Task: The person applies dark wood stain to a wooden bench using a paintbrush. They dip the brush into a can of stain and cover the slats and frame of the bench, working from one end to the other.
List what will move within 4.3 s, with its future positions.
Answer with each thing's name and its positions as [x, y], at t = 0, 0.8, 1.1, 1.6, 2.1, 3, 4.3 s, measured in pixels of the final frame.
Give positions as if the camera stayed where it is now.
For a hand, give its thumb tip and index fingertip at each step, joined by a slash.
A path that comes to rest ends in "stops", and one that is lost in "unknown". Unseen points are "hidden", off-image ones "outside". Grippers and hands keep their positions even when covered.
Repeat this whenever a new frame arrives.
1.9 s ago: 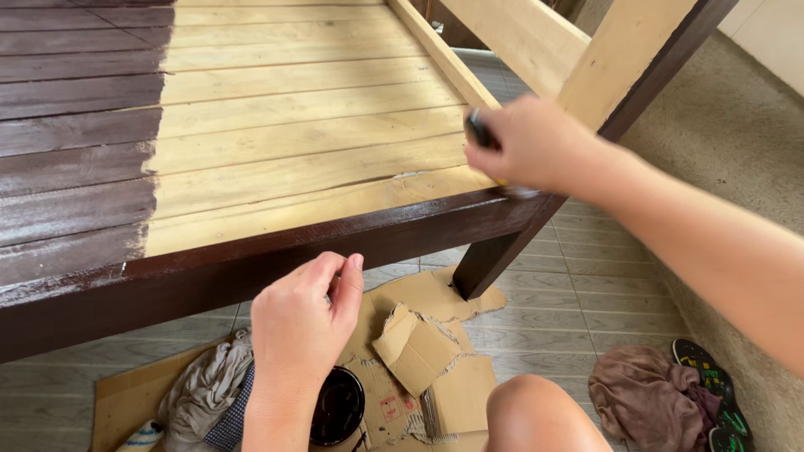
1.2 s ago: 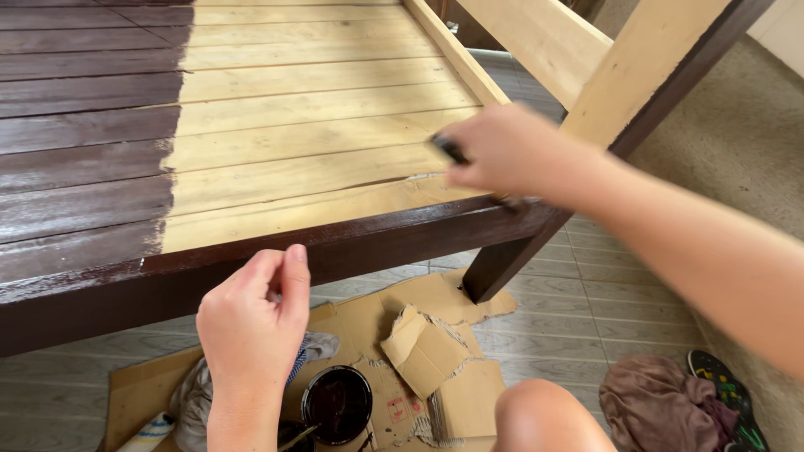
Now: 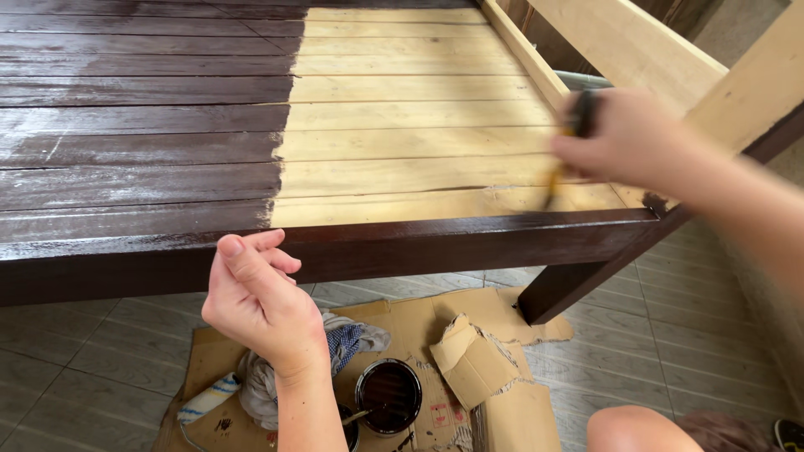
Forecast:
yellow-handled paintbrush: [565, 151] [276, 167] [380, 154] [190, 162] [436, 290] [416, 349] [426, 326]
left hand: [227, 237]/[282, 239] [75, 290]/[160, 260] [88, 281]/[165, 263] [69, 302]/[151, 276] [285, 223]/[314, 244] [356, 228]/[355, 264] [343, 245]/[337, 279]
right hand: [539, 144]/[562, 151] [246, 139]/[273, 148] [346, 138]/[379, 134] [167, 140]/[192, 143] [445, 293]/[445, 279] [413, 355]/[421, 340] [433, 315]/[434, 315]

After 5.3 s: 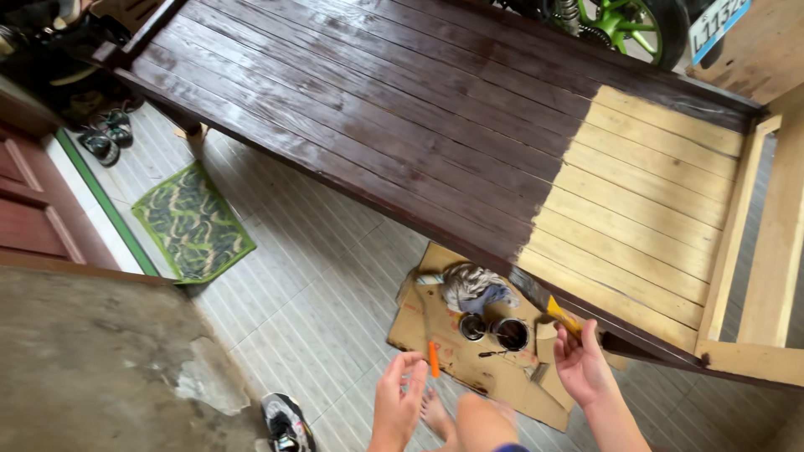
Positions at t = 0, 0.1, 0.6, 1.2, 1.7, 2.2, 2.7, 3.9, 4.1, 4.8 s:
yellow-handled paintbrush: [555, 310] [551, 302] [489, 244] [415, 181] [398, 198] [380, 209] [348, 167] [420, 199] [360, 168] [390, 182]
left hand: [421, 369]/[422, 361] [409, 358]/[409, 352] [360, 234]/[358, 231] [264, 157]/[266, 156] [245, 119]/[252, 123] [252, 107]/[259, 111] [267, 114]/[274, 119] [278, 118]/[282, 124] stops
right hand: [595, 327]/[570, 325] [587, 314]/[565, 311] [519, 244]/[503, 245] [436, 187]/[426, 190] [410, 210]/[404, 210] [385, 216]/[386, 220] [339, 168]/[350, 172] [413, 198]/[424, 205] [349, 170]/[359, 177] [381, 183]/[385, 190]

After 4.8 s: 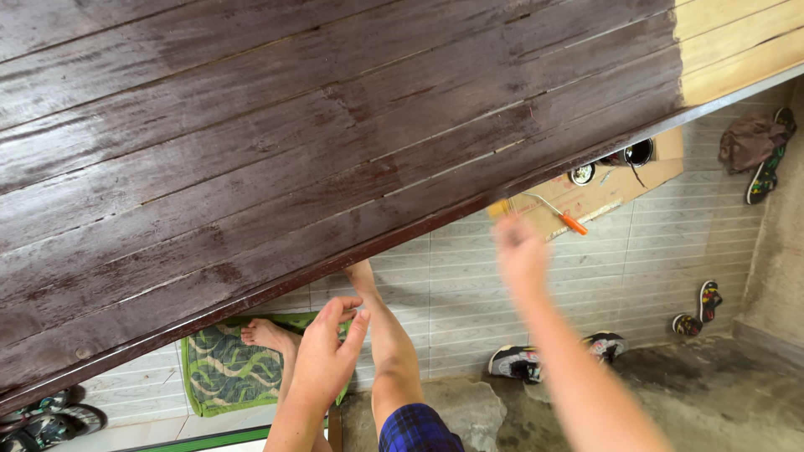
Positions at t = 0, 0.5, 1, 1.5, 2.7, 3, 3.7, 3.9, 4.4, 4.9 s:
yellow-handled paintbrush: [501, 211] [541, 212] [268, 313] [366, 262] [398, 250] [205, 343] [1, 428] [30, 408] outside [106, 380]
left hand: [365, 311]/[358, 303] [318, 324]/[314, 317] [216, 375]/[221, 364] [187, 380]/[194, 370] [196, 381]/[204, 373] [164, 394]/[176, 382] outside outside outside outside
right hand: [500, 224]/[503, 223] [543, 220]/[550, 214] [277, 323]/[278, 316] [379, 258]/[383, 257] [394, 260]/[404, 252] [210, 357]/[217, 341] [17, 449]/outside [31, 422]/[39, 408] outside/[7, 437] [104, 384]/[118, 377]

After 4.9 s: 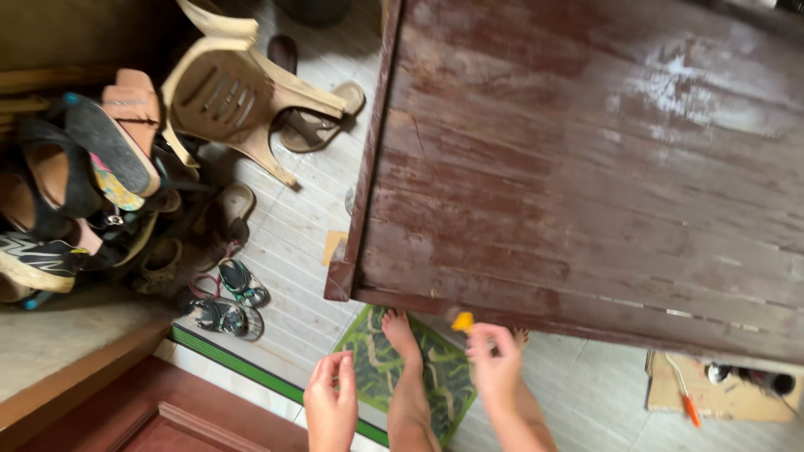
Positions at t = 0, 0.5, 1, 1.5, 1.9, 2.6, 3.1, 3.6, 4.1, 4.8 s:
yellow-handled paintbrush: [467, 325] [516, 329] [619, 357] outside outside outside outside outside outside outside
left hand: [345, 358]/[347, 354] [364, 351]/[364, 346] [484, 343]/[479, 332] [627, 389]/[619, 370] outside/[776, 437] outside outside outside outside outside
right hand: [472, 328]/[470, 327] [526, 331]/[521, 328] [653, 372]/[631, 359] outside outside outside outside outside outside outside

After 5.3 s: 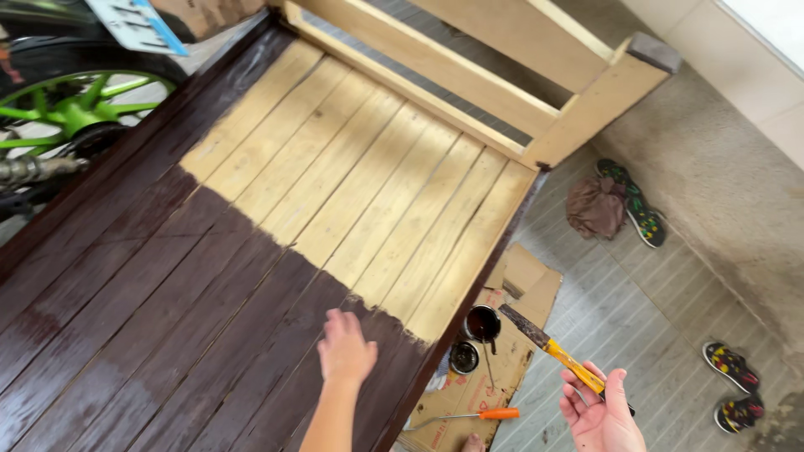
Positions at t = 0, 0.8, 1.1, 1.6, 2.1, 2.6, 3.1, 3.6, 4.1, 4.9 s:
yellow-handled paintbrush: [563, 357] [593, 348] [564, 348] [537, 336] [582, 328] [615, 322] [665, 290] [682, 283] [674, 238] [675, 159]
left hand: [373, 342]/[346, 310] [455, 349]/[451, 320] [495, 367]/[499, 339] [495, 377]/[495, 345] [523, 359]/[524, 323] [566, 324]/[569, 284] [681, 90]/[700, 42] [692, 25]/[712, 1] outside outside
right hand: [621, 371]/[584, 364] [646, 357]/[611, 356] [588, 350]/[576, 351] [555, 336]/[549, 338] [610, 332]/[598, 338] [653, 329]/[629, 332] [716, 302]/[677, 302] [740, 297]/[697, 298] [725, 262]/[692, 253] [743, 156]/[709, 168]

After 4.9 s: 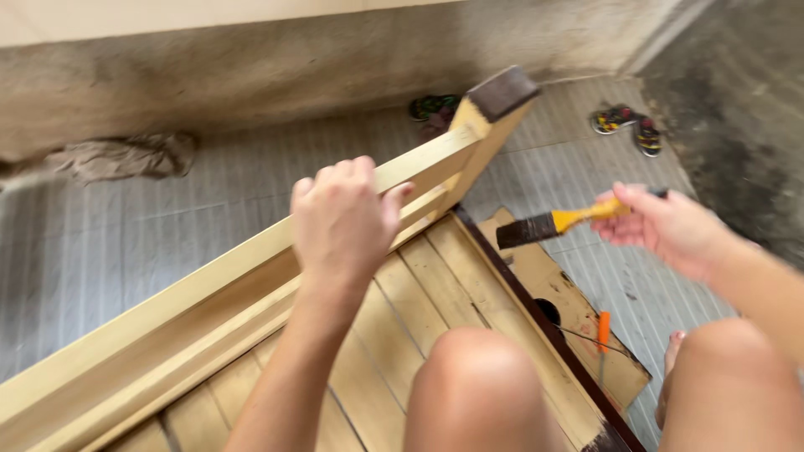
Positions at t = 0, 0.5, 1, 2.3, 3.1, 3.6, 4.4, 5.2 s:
yellow-handled paintbrush: [575, 217] [583, 212] [617, 235] [603, 270] [603, 285] [598, 286] [604, 284] [541, 198]
large open can of dark stain: [545, 311] [545, 311] [545, 311] [560, 316] [558, 321] [558, 319] [560, 318] [608, 242]
left hand: [409, 186]/[368, 189] [439, 192]/[398, 193] [602, 254]/[613, 208] [610, 279]/[601, 268] [611, 292]/[603, 283] [609, 293]/[598, 282] [611, 290]/[603, 279] [559, 208]/[551, 195]
right hand: [621, 189]/[601, 203] [624, 187]/[602, 197] [642, 222]/[628, 222] [573, 342]/[578, 289] [571, 347]/[554, 299] [571, 351]/[549, 303] [574, 346]/[555, 296] [655, 286]/[595, 205]

